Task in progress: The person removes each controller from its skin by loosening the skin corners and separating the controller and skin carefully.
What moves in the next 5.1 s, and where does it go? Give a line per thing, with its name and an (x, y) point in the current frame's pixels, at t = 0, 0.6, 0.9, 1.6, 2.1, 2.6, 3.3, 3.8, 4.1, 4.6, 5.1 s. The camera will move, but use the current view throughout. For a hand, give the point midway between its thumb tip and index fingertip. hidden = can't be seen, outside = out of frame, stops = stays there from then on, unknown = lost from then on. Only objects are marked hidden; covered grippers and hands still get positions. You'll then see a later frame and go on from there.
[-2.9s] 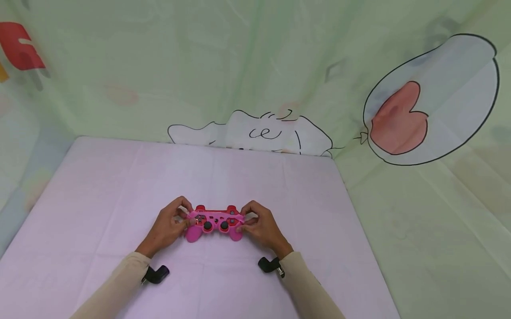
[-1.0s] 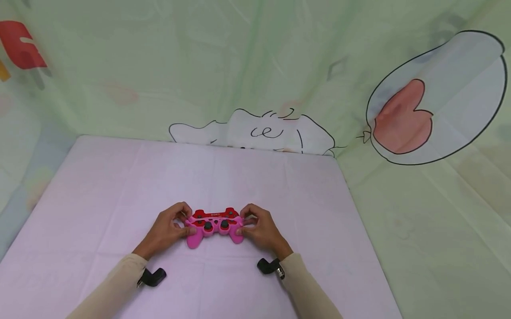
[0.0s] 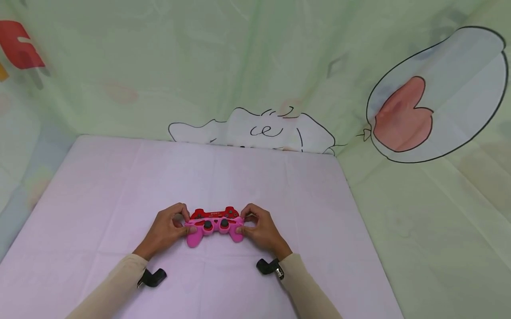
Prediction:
left hand: (205, 225) (206, 225) (210, 224) (211, 224) (211, 224) (211, 225) (211, 225) (212, 225) (215, 226) (217, 226) (219, 222)
right hand: (249, 225) (250, 224) (246, 223) (237, 220) (238, 216) (237, 223) (232, 222) (232, 229) stops

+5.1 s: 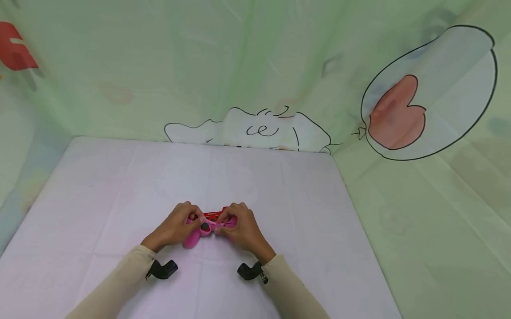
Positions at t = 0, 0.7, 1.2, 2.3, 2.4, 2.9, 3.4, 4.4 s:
left hand: (215, 222) (214, 231) (211, 231) (202, 230) (202, 231) (202, 234) (203, 237) (202, 239)
right hand: (229, 227) (230, 230) (234, 228) (245, 225) (246, 225) (246, 227) (247, 231) (247, 233)

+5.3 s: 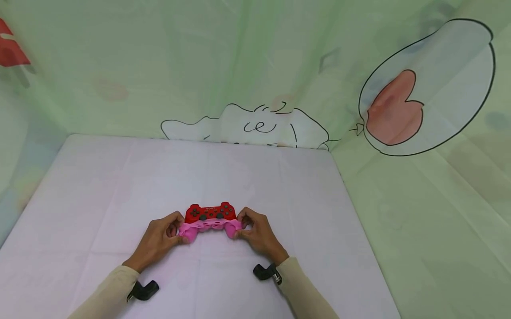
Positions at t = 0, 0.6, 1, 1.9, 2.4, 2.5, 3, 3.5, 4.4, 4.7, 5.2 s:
pink silicone controller skin: (210, 226) (211, 227) (211, 227) (210, 226) (211, 225) (210, 225) (212, 236) (211, 241) stops
red game controller: (210, 214) (211, 213) (210, 213) (211, 206) (209, 199) stops
left hand: (199, 234) (200, 234) (200, 233) (202, 227) (204, 228) (204, 229) (205, 232) (205, 235) (201, 239) (200, 243) (195, 250)
right hand: (246, 229) (247, 229) (246, 229) (243, 224) (244, 219) (245, 217) (241, 230) (244, 233) (213, 229) stops

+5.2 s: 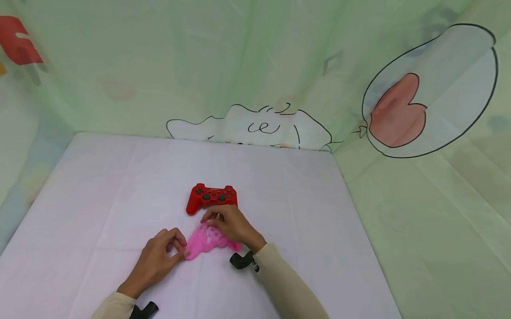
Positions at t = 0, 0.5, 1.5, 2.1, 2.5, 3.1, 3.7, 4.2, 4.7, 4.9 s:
pink silicone controller skin: (211, 239) (213, 238) (220, 238) (222, 241) (214, 240) (213, 240) (214, 240) (214, 238) (209, 229) (204, 224)
left hand: (199, 247) (201, 241) (246, 224) (246, 223) (216, 222) (206, 239) (208, 238) (208, 235) (200, 229) (194, 224)
right hand: (217, 223) (235, 217) (250, 243) (253, 250) (254, 242) (248, 243) (248, 244) (250, 241) (246, 232) (241, 227)

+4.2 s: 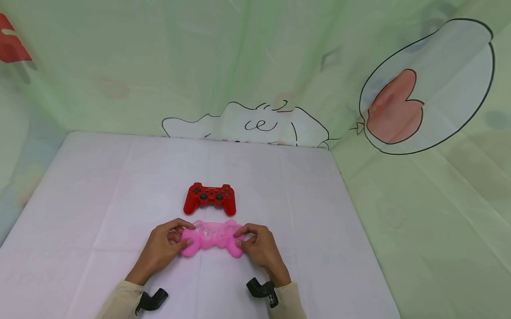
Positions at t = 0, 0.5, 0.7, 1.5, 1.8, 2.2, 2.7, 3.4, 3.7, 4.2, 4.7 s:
pink silicone controller skin: (212, 237) (206, 229) (202, 224) (180, 192) (173, 183) (161, 173) (151, 171) (153, 179) stops
left hand: (206, 235) (198, 229) (192, 224) (170, 194) (162, 185) (150, 175) (141, 169) (144, 175) (144, 173) (153, 174) (192, 191)
right hand: (248, 240) (244, 232) (239, 226) (220, 196) (213, 188) (201, 175) (188, 172) (187, 180) (187, 183) (195, 178) (231, 189)

